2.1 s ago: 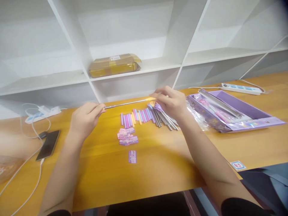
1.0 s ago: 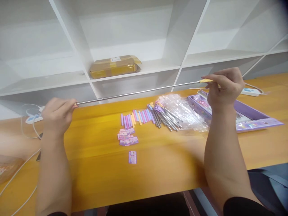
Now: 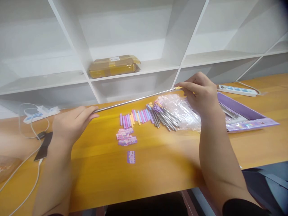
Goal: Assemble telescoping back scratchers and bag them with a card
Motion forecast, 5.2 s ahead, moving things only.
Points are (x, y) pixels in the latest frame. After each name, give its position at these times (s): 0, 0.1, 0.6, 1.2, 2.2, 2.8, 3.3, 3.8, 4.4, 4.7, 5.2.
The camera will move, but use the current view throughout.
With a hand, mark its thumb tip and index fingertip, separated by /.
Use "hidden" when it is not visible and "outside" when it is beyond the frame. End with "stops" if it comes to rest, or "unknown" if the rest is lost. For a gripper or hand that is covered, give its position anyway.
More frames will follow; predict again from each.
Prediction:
yellow telescoping back scratcher: (128, 102) (128, 103) (124, 112) (123, 123) (125, 123) (117, 106) (119, 96) (123, 97) (129, 97) (129, 99) (130, 95)
left hand: (94, 114)/(96, 108) (94, 115)/(96, 107) (109, 119)/(108, 114) (124, 125)/(120, 122) (120, 122)/(123, 123) (95, 107)/(98, 109) (76, 102)/(78, 104) (75, 103)/(77, 104) (91, 108)/(92, 106) (85, 107)/(85, 107) (80, 107)/(76, 107)
right hand: (185, 86)/(174, 87) (186, 86)/(174, 87) (160, 100)/(153, 100) (139, 118)/(131, 120) (132, 120)/(132, 124) (153, 99)/(149, 103) (175, 87)/(172, 91) (183, 85)/(179, 92) (183, 86)/(178, 89) (189, 84)/(184, 89) (202, 83)/(194, 84)

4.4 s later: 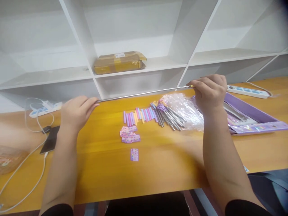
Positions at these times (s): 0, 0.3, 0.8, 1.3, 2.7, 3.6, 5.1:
yellow telescoping back scratcher: (135, 94) (134, 96) (135, 92) (132, 94) (128, 104) (127, 119) (122, 126)
left hand: (96, 104)/(97, 102) (91, 103)/(89, 103) (85, 102)/(81, 103) (85, 101)/(86, 102) (103, 110)/(105, 110) (124, 121)/(122, 118) (123, 127)/(123, 131)
right hand: (192, 83)/(186, 88) (199, 82)/(192, 88) (212, 81)/(203, 82) (199, 85)/(192, 86) (174, 94)/(164, 97) (147, 114)/(140, 117) (138, 125)/(137, 129)

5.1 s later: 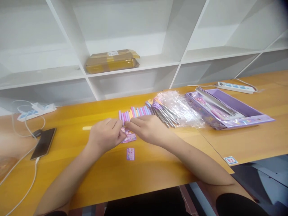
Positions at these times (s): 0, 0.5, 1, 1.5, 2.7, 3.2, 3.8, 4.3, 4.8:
yellow telescoping back scratcher: (116, 127) (108, 115) (111, 102) (125, 94) (123, 92) (132, 96) (124, 100) (121, 106) (118, 114)
left hand: (117, 127)/(117, 132) (94, 117)/(90, 123) (73, 103)/(67, 115) (58, 103)/(52, 114) (53, 109)/(49, 113) (71, 113)/(67, 116) (77, 114)/(75, 119) (88, 117)/(86, 122) (94, 116)/(92, 126)
right hand: (133, 124)/(132, 128) (146, 107)/(141, 112) (167, 89)/(163, 92) (206, 75)/(195, 79) (210, 80)/(195, 77) (208, 83)/(193, 82) (190, 89)/(174, 85) (174, 95)/(158, 92) (165, 104)/(149, 100)

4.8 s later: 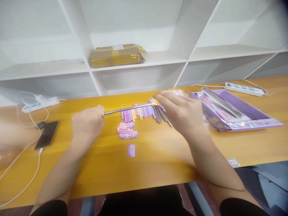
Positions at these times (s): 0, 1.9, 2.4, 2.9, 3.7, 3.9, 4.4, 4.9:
yellow telescoping back scratcher: (122, 110) (113, 101) (125, 88) (128, 91) (153, 92) (150, 94) (142, 98) (149, 99)
clear plastic sleeve bag: hidden (191, 91) (147, 52) (128, 95) (61, 74) (75, 79) (79, 83) (94, 83)
left hand: (97, 110)/(94, 121) (111, 106)/(106, 113) (132, 95)/(132, 98) (134, 103)/(128, 112) (60, 79)/(74, 93) (44, 74)/(67, 86) (107, 95)/(103, 82) (97, 83)/(106, 86)
right hand: (171, 101)/(154, 97) (192, 99)/(195, 99) (152, 85)/(165, 86) (136, 85)/(132, 95) (153, 82)/(142, 97) (140, 87)/(136, 98) (133, 94)/(132, 103) (140, 97)/(137, 103)

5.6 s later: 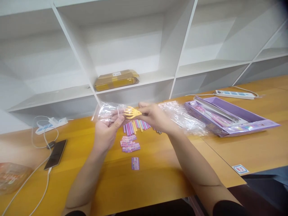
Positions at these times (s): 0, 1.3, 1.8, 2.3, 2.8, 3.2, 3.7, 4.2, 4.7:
yellow telescoping back scratcher: (144, 115) (114, 109) (112, 110) (110, 103) (100, 112) (100, 109) (101, 100) (108, 101) (116, 102)
clear plastic sleeve bag: (108, 112) (96, 104) (95, 107) (84, 85) (87, 106) (91, 104) (97, 97) (106, 100) (115, 102)
left hand: (123, 115)/(122, 111) (97, 105)/(114, 104) (111, 110)/(123, 108) (121, 114)/(128, 117) (99, 102)/(102, 104) (101, 102)/(105, 104) (121, 111)/(125, 112) (123, 112)/(125, 111) (121, 113)/(127, 119)
right hand: (131, 116)/(136, 123) (132, 111)/(141, 120) (130, 113)/(133, 120) (123, 116)/(124, 119) (120, 127)/(115, 118) (118, 122)/(121, 123) (124, 117)/(128, 117) (124, 124)/(125, 125) (125, 118)/(128, 120)

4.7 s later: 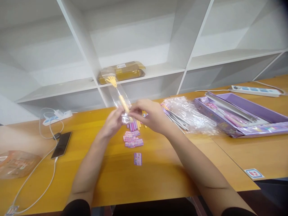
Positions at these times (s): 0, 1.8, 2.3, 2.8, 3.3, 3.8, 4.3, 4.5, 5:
yellow telescoping back scratcher: (119, 95) (105, 100) (102, 108) (102, 116) (114, 97) (118, 97) (115, 110) (114, 126) (117, 131)
clear plastic sleeve bag: (118, 95) (90, 92) (84, 103) (88, 113) (106, 89) (112, 91) (114, 107) (113, 121) (117, 125)
left hand: (124, 108)/(131, 114) (128, 112)/(134, 104) (133, 118)/(134, 105) (133, 122)/(134, 109) (136, 117)/(133, 112) (135, 119)/(132, 106) (111, 101)/(113, 98) (108, 98)/(108, 99) (116, 103)/(115, 102)
right hand: (129, 113)/(132, 116) (129, 118)/(138, 110) (129, 115)/(136, 110) (127, 119)/(133, 118) (128, 109)/(137, 114) (133, 109)/(135, 120) (125, 130)/(129, 132) (122, 141)/(123, 142) (127, 143)/(126, 141)

